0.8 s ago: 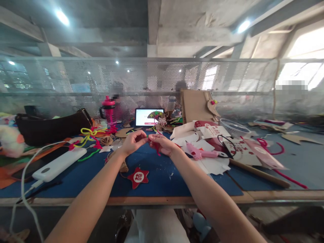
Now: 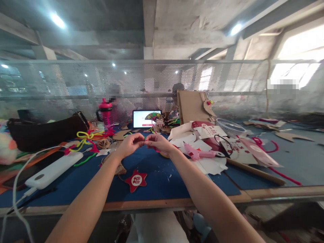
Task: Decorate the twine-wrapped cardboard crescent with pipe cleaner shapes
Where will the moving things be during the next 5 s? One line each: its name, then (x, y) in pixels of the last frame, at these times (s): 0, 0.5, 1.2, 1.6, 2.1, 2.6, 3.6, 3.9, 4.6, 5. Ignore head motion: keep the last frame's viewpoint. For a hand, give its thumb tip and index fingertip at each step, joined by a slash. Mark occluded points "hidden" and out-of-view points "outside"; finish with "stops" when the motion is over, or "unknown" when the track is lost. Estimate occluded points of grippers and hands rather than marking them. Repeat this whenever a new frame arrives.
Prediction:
magenta pipe cleaner: (148, 143) (148, 147) (150, 148) (150, 143) (154, 138) (151, 137) (148, 134) (148, 135) (146, 138) (146, 138)
left hand: (147, 143)/(144, 143) (145, 147)/(141, 146) (145, 145)/(144, 146) (140, 139)/(140, 142) (147, 142)/(146, 146) (149, 139)/(149, 142) (147, 136)/(147, 137) (147, 138)/(147, 139) stops
right hand: (145, 143)/(146, 143) (145, 148)/(147, 147) (145, 146)/(147, 146) (149, 141)/(149, 140) (154, 130)/(155, 132) (154, 129)/(153, 129) (151, 131)/(150, 131) (150, 132)/(149, 133) (147, 138)/(146, 137) (147, 139)/(146, 137)

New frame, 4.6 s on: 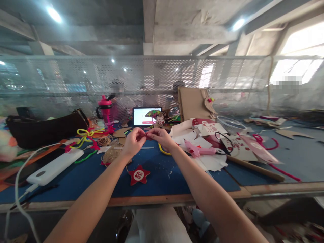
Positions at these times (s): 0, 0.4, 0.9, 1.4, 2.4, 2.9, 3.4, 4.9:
right hand: (148, 135)/(146, 134) (147, 136)/(146, 134) (151, 132)/(150, 131) (150, 134)/(150, 135) (148, 132)/(151, 137) (155, 126)/(157, 132) (153, 130)/(152, 130) (150, 133)/(150, 131)

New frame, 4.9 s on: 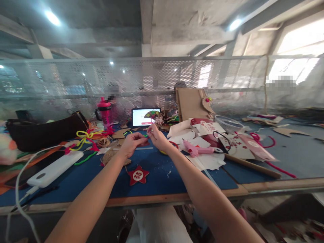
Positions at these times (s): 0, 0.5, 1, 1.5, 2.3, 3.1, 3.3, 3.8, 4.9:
left hand: (148, 139)/(144, 139) (148, 140)/(144, 140) (148, 139)/(146, 138) (148, 140)/(146, 139) (147, 138)/(145, 136) (143, 136)/(144, 136) stops
right hand: (149, 133)/(148, 132) (147, 137)/(149, 141) (149, 135)/(149, 138) (147, 139)/(149, 140) (148, 135)/(149, 139) (145, 138)/(146, 137) (145, 137)/(146, 136) (145, 137)/(148, 135) (145, 134)/(145, 133)

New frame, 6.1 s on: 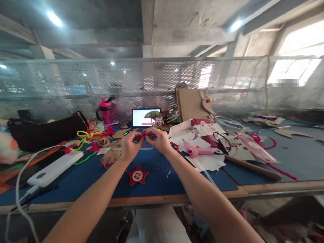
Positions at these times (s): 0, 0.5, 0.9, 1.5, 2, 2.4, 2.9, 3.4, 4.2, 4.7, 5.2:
right hand: (147, 137)/(146, 136) (147, 136)/(147, 135) (147, 136)/(148, 136) (146, 134)/(147, 134) (147, 133)/(146, 129) (147, 132)/(145, 132) (145, 133)/(144, 135) (144, 135)/(145, 137) (147, 137)/(146, 131) (146, 135)/(146, 137) (147, 135)/(146, 139)

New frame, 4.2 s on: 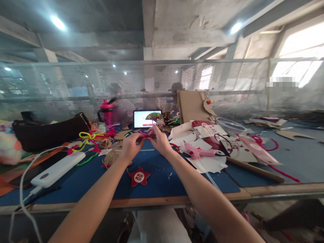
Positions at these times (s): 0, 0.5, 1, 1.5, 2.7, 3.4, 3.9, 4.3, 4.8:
right hand: (148, 138)/(147, 132) (147, 137)/(147, 138) (149, 137)/(148, 140) (149, 135)/(148, 139) (145, 139)/(145, 137) (148, 138)/(146, 136) (147, 137)/(146, 139) (147, 135)/(149, 142) (148, 136)/(149, 141)

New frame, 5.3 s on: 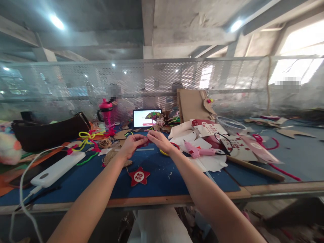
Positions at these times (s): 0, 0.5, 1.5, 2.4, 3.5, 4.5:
magenta pipe cleaner: (147, 140) (148, 139) (148, 140) (148, 142) (146, 149) (147, 144)
left hand: (148, 140)/(148, 140) (149, 139)/(149, 141) (148, 141)/(148, 140) (147, 141)/(146, 140) (146, 148)/(145, 148) (145, 143)/(145, 143)
right hand: (148, 134)/(150, 141) (149, 136)/(149, 140) (148, 136)/(150, 141) (147, 139)/(150, 144) (145, 148)/(149, 153) (146, 142)/(149, 146)

